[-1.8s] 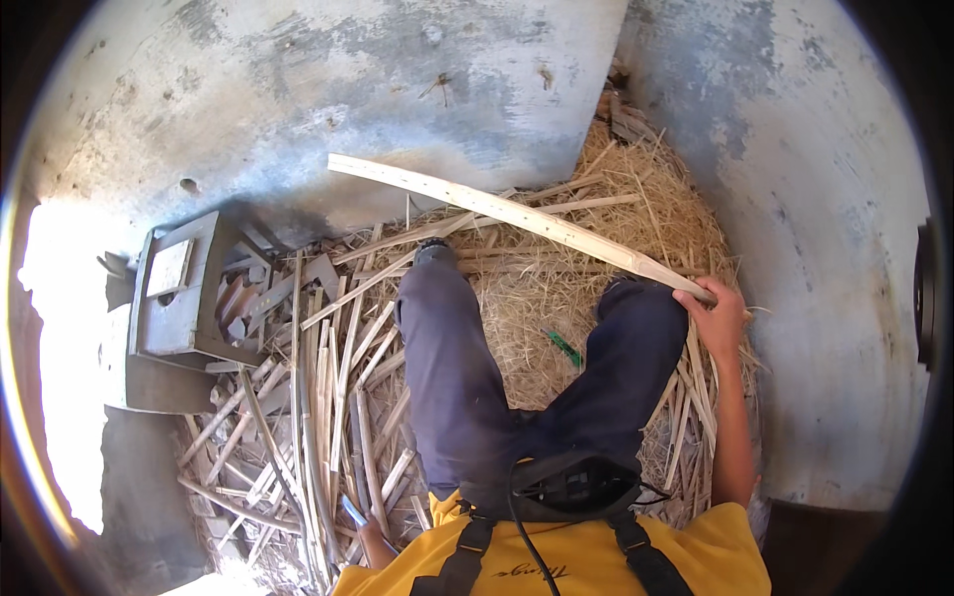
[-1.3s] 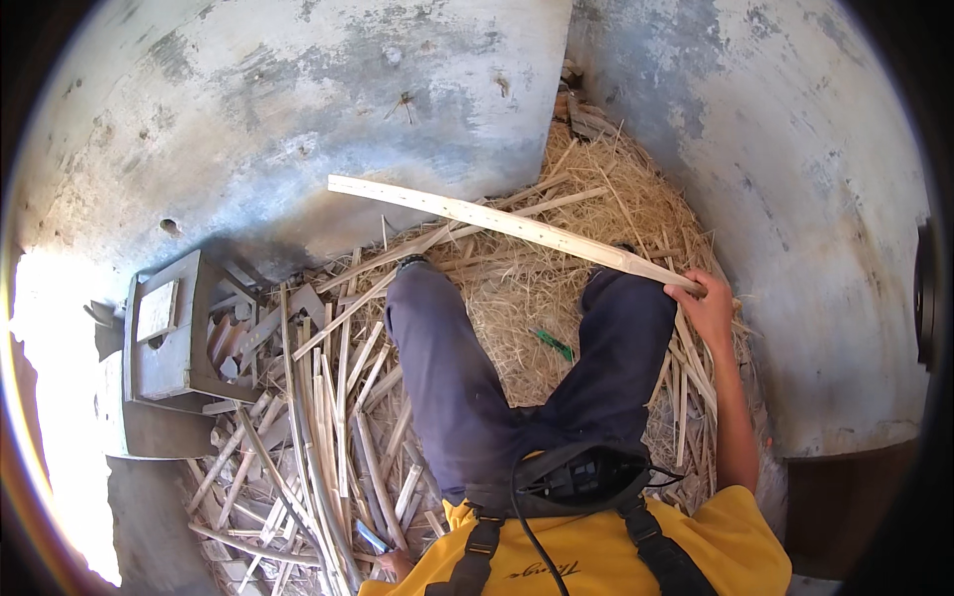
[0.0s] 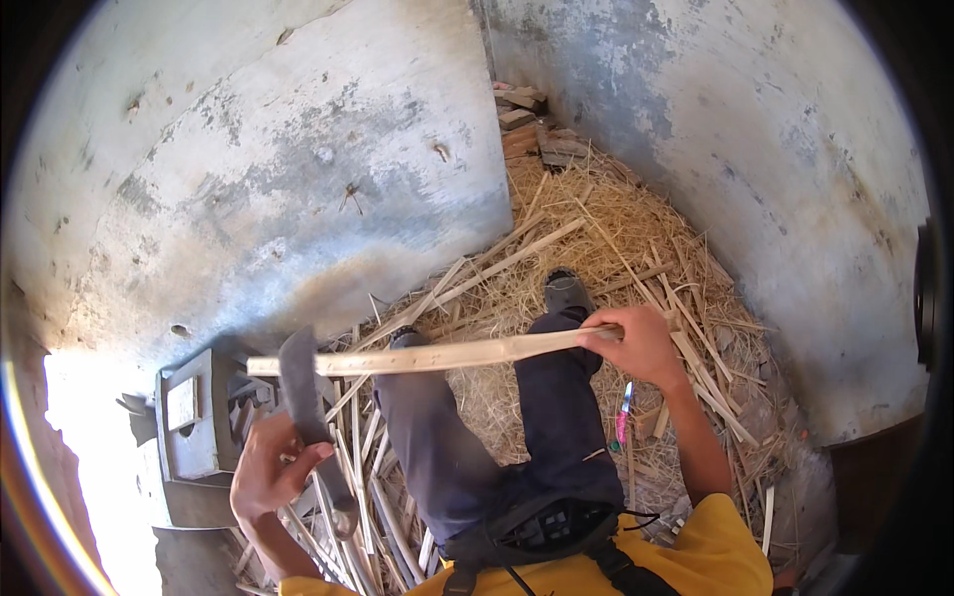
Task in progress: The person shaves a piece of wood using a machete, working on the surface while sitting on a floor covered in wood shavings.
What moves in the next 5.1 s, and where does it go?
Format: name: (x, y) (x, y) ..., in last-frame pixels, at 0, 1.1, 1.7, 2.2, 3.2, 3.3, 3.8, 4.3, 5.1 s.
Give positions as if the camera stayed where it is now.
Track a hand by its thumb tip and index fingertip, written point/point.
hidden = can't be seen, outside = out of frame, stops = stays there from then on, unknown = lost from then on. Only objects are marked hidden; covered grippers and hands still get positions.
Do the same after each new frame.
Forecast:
long pale bamboo strip: (447, 356) (498, 409) (467, 429) (455, 409) (435, 404) (430, 402) (441, 406) (436, 405) (419, 397)
machete: (312, 425) (504, 321) (481, 364) (458, 379) (471, 299) (461, 300) (464, 327) (466, 299) (499, 251)
left hand: (328, 448)/(321, 438) (496, 312)/(495, 308) (479, 426)/(471, 428) (461, 425)/(453, 426) (441, 412)/(435, 420) (440, 407)/(435, 414) (448, 413)/(442, 417) (444, 410)/(434, 420) (414, 405)/(417, 432)
right hand: (585, 343)/(589, 329) (522, 379)/(510, 394) (546, 390)/(550, 357) (536, 382)/(541, 357) (531, 332)/(535, 322) (525, 335)/(530, 321) (537, 336)/(542, 329) (522, 347)/(527, 341) (542, 324)/(549, 323)

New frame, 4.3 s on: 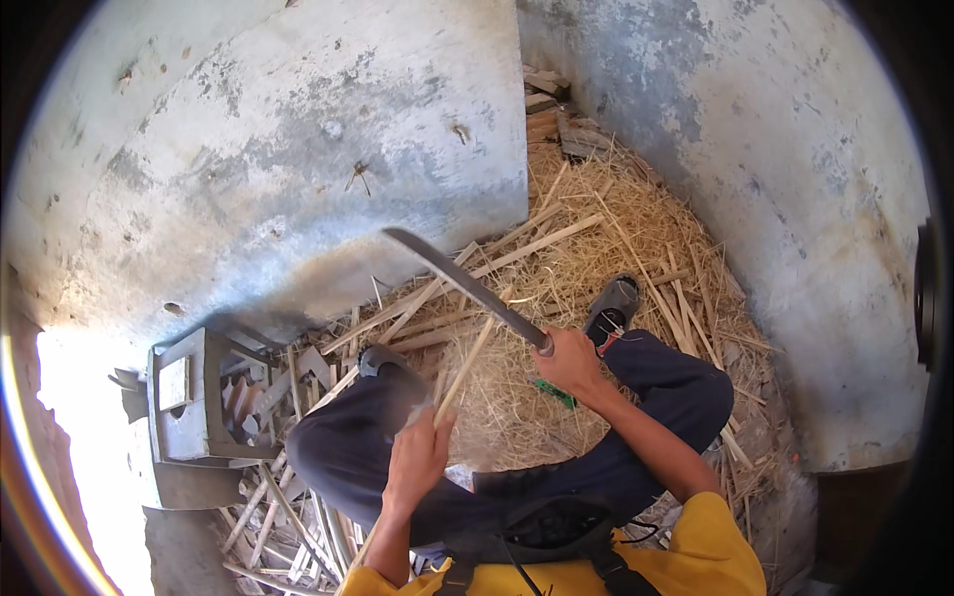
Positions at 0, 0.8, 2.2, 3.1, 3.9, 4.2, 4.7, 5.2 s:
long pale bamboo strip: (441, 413) (424, 407) (449, 410) (454, 412) (420, 446) (414, 438) (427, 461) (431, 467)
machete: (477, 292) (517, 244) (418, 343) (442, 375) (502, 314) (532, 366) (532, 376) (540, 398)
left hand: (450, 418)/(438, 427) (418, 414)/(420, 442) (461, 428)/(449, 434) (465, 432)/(456, 429) (455, 412)/(440, 411) (478, 381)/(457, 384) (494, 402)/(481, 408) (492, 404)/(483, 408)
right hand: (535, 353)/(541, 346) (560, 332)/(567, 331) (528, 365)/(534, 351) (541, 369)/(543, 352) (531, 370)/(549, 369) (527, 375)/(533, 392) (540, 385)/(543, 403) (547, 405)/(554, 418)

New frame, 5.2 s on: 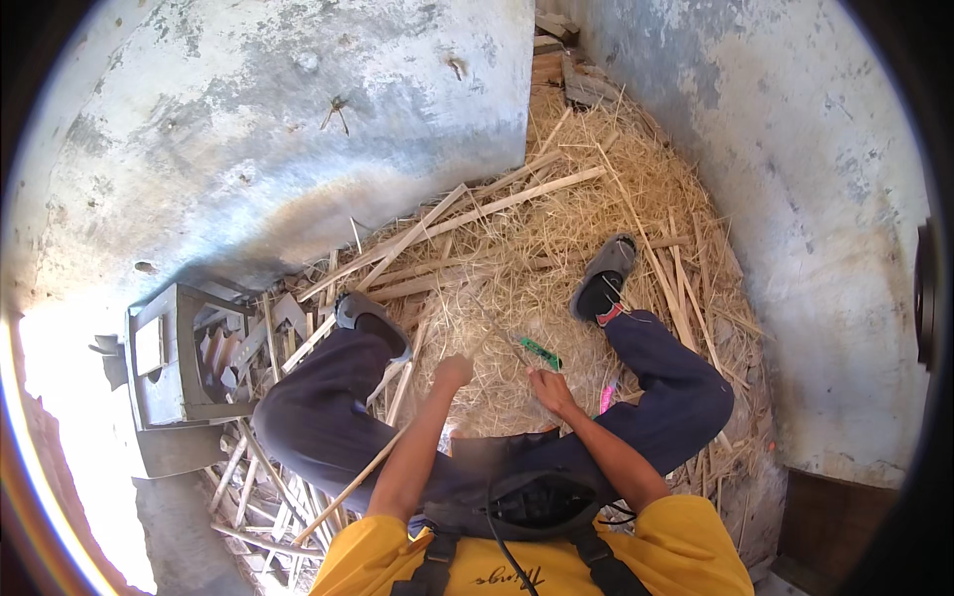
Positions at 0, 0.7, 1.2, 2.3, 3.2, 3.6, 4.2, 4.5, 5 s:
long pale bamboo strip: (408, 426) (404, 415) (379, 349) (297, 205) (294, 205) (287, 203) (273, 201) stops
machete: (523, 359) (505, 303) (406, 206) (363, 127) (323, 99) (346, 108) (357, 83) (360, 87) (361, 95)
left hand: (473, 361)/(463, 364) (459, 351)/(447, 358) (389, 337)/(381, 337) (299, 174)/(292, 201) (298, 177)/(298, 206) (288, 179)/(289, 207) (276, 174)/(278, 204) stops
right hand: (530, 368)/(537, 381) (524, 355)/(536, 347) (474, 256)/(484, 241) (439, 153)/(446, 141) (394, 107)/(396, 98) (418, 115)/(418, 103) (433, 101)/(431, 91) (431, 114)/(432, 107) (430, 106)/(426, 95)

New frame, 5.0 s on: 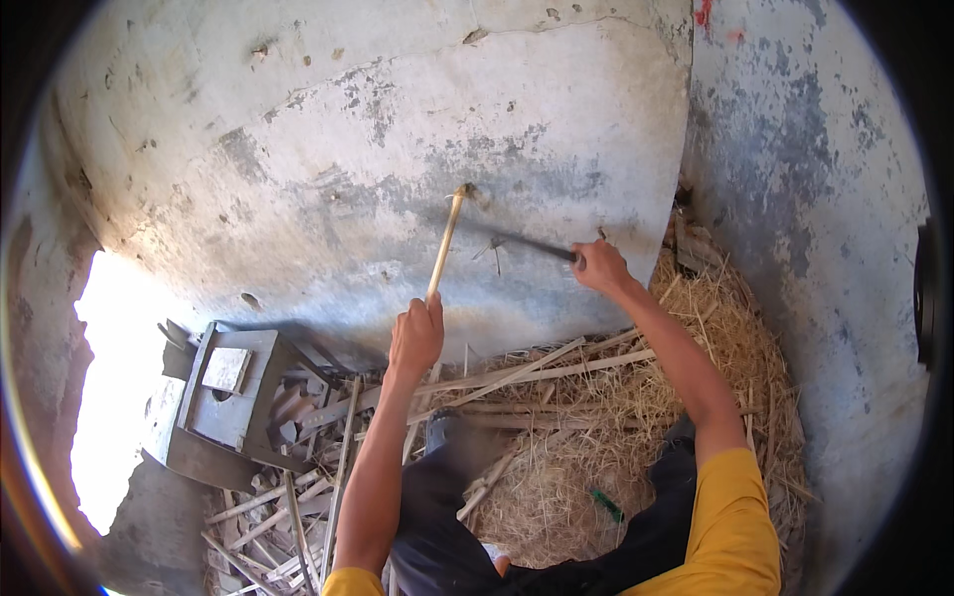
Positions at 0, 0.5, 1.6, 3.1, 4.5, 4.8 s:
long pale bamboo strip: (425, 316) (427, 315) (424, 317) (486, 491) (498, 490) (425, 496)
machete: (514, 238) (513, 228) (488, 272) (510, 405) (504, 383) (644, 283)
left hand: (435, 297)/(426, 320) (439, 295)/(427, 320) (436, 297)/(424, 321) (501, 497)/(481, 503) (506, 493)/(488, 494) (444, 499)/(436, 509)
right hand: (573, 267)/(570, 255) (571, 279)/(571, 272) (562, 296)/(558, 285) (607, 423)/(610, 411) (599, 418)/(594, 405) (678, 355)/(683, 348)

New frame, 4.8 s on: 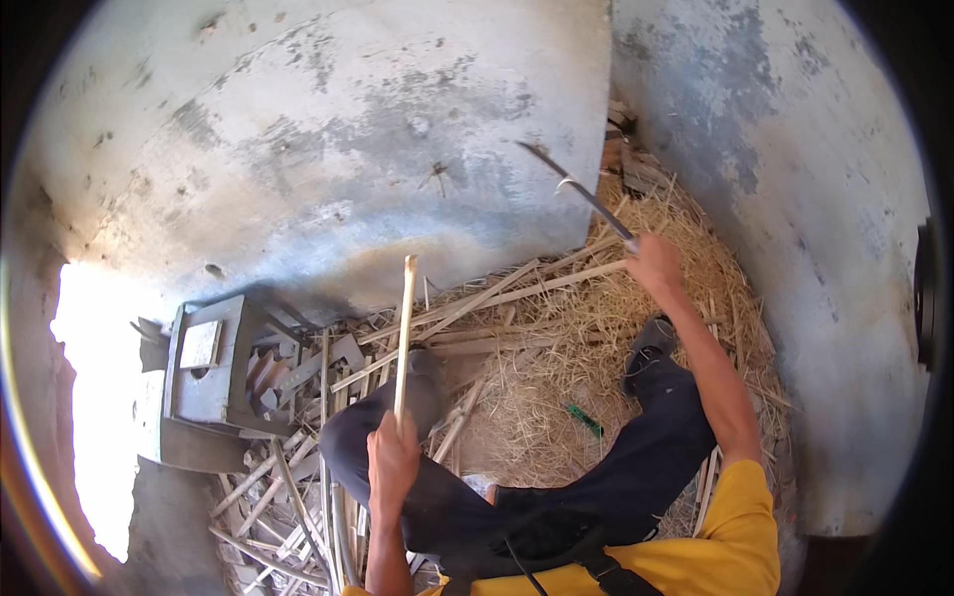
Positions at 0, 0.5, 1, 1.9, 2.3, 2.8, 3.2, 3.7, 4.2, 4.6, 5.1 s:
long pale bamboo strip: (400, 413) (453, 396) (471, 387) (452, 406) (461, 397) (484, 392) (480, 393) (463, 403) (467, 402) (477, 406) (461, 407)
machete: (583, 192) (539, 191) (475, 271) (519, 209) (532, 203) (449, 303) (445, 314) (516, 217) (496, 231) (479, 266) (495, 219)
left hand: (418, 413)/(412, 425) (464, 387)/(452, 410) (485, 390)/(466, 404) (470, 403)/(449, 414) (477, 397)/(454, 411) (491, 393)/(490, 411) (484, 392)/(479, 411) (470, 403)/(465, 424) (457, 392)/(475, 420) (480, 413)/(474, 428) (469, 415)/(462, 422)
right hand: (626, 256)/(630, 250) (599, 277)/(603, 272) (578, 305)/(580, 293) (590, 274)/(590, 265) (596, 276)/(596, 258) (562, 323)/(565, 313) (569, 316)/(568, 309) (588, 280)/(590, 270) (590, 290)/(593, 283) (576, 301)/(577, 295) (575, 290)/(576, 284)

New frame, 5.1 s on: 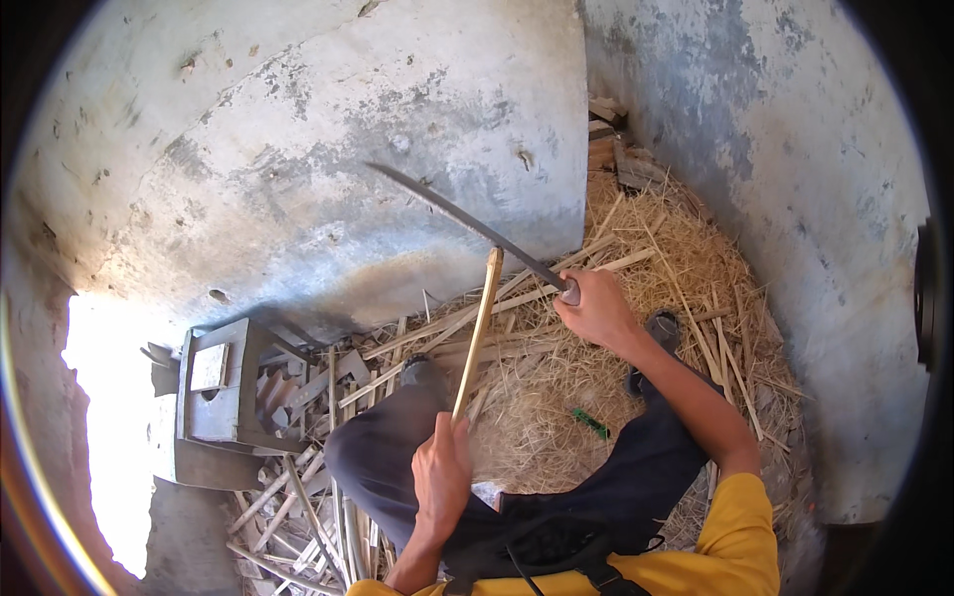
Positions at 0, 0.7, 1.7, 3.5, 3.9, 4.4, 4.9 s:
long pale bamboo strip: (455, 417) (469, 411) (459, 412) (393, 430) (441, 410) (461, 407) (448, 420)
machete: (480, 228) (456, 271) (429, 348) (585, 160) (492, 217) (444, 321) (461, 295)
left hand: (462, 424)/(456, 432) (493, 417)/(475, 419) (474, 409)/(460, 422) (403, 425)/(400, 439) (443, 403)/(449, 429) (469, 404)/(472, 427) (459, 417)/(460, 431)
right hand: (565, 294)/(567, 287) (544, 319)/(569, 308) (511, 363)/(538, 339) (618, 227)/(633, 264) (576, 293)/(590, 287) (532, 351)/(566, 326) (533, 333)/(565, 315)

